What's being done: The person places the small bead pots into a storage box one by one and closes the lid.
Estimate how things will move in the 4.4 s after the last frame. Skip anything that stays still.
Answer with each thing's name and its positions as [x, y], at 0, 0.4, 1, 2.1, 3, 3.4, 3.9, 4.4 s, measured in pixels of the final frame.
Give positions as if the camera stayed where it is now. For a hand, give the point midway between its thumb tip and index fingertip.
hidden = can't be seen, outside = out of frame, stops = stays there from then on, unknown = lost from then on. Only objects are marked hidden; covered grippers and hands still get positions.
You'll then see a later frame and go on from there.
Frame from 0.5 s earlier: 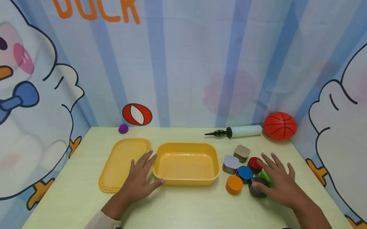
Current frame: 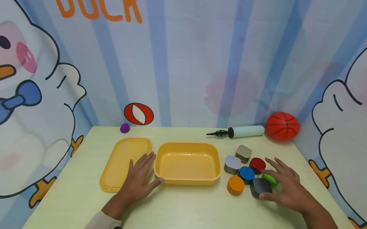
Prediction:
dark gray square bead pot: [261, 188] [261, 188] [261, 188] [240, 164] [202, 151] [190, 151] [180, 151] [173, 153]
right hand: [251, 178] [252, 181] [254, 183] [234, 160] [201, 149] [190, 148] [180, 147] [173, 149]

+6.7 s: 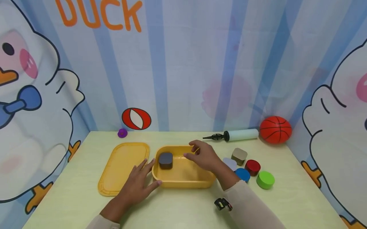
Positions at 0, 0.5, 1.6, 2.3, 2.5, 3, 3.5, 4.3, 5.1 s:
silver square bead pot: [231, 163] [231, 163] [231, 163] [231, 163] [231, 163] [228, 166] [228, 165] [230, 151] [209, 145]
right hand: [186, 147] [205, 146] [224, 153] [227, 158] [227, 160] [226, 162] [225, 161] [228, 147] [209, 143]

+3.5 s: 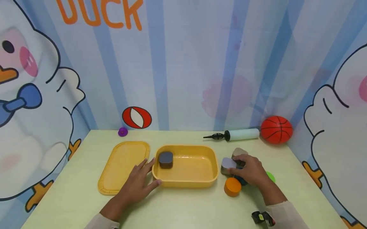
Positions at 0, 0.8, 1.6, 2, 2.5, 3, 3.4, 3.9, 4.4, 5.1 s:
silver square bead pot: [228, 165] [230, 151] [209, 145] [197, 151] [183, 158] [175, 166] [169, 171] [167, 171] stops
right hand: [226, 161] [229, 147] [209, 142] [198, 148] [185, 156] [176, 162] [171, 167] [169, 168] [168, 168] [182, 159]

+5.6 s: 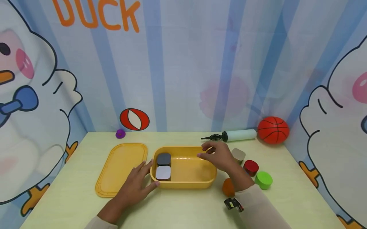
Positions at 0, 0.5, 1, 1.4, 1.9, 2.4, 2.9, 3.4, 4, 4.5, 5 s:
gold square bead pot: [239, 156] [239, 156] [239, 156] [239, 156] [236, 156] [234, 155] [229, 148] [214, 143] [198, 147] [187, 155] [182, 158]
right hand: [198, 148] [217, 142] [231, 144] [234, 147] [234, 152] [233, 151] [227, 144] [215, 141] [200, 144] [190, 151] [185, 153]

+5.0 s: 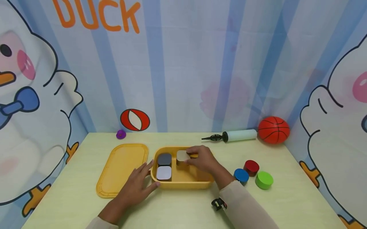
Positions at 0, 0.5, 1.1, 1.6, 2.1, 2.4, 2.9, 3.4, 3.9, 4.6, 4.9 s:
right hand: [185, 153] [181, 154] [180, 156] [181, 155] [190, 149] [197, 149] [209, 155] [216, 165] [222, 171] [226, 180] [226, 181]

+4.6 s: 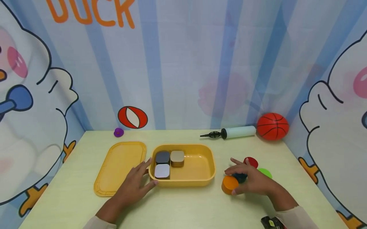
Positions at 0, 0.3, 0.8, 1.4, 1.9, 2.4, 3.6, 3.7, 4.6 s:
orange round bead pot: [230, 184] [230, 185] [229, 185] [229, 172] [223, 157] [208, 154] [180, 169] [179, 169] [177, 172]
right hand: [224, 177] [225, 179] [224, 178] [225, 165] [220, 151] [205, 150] [179, 164] stops

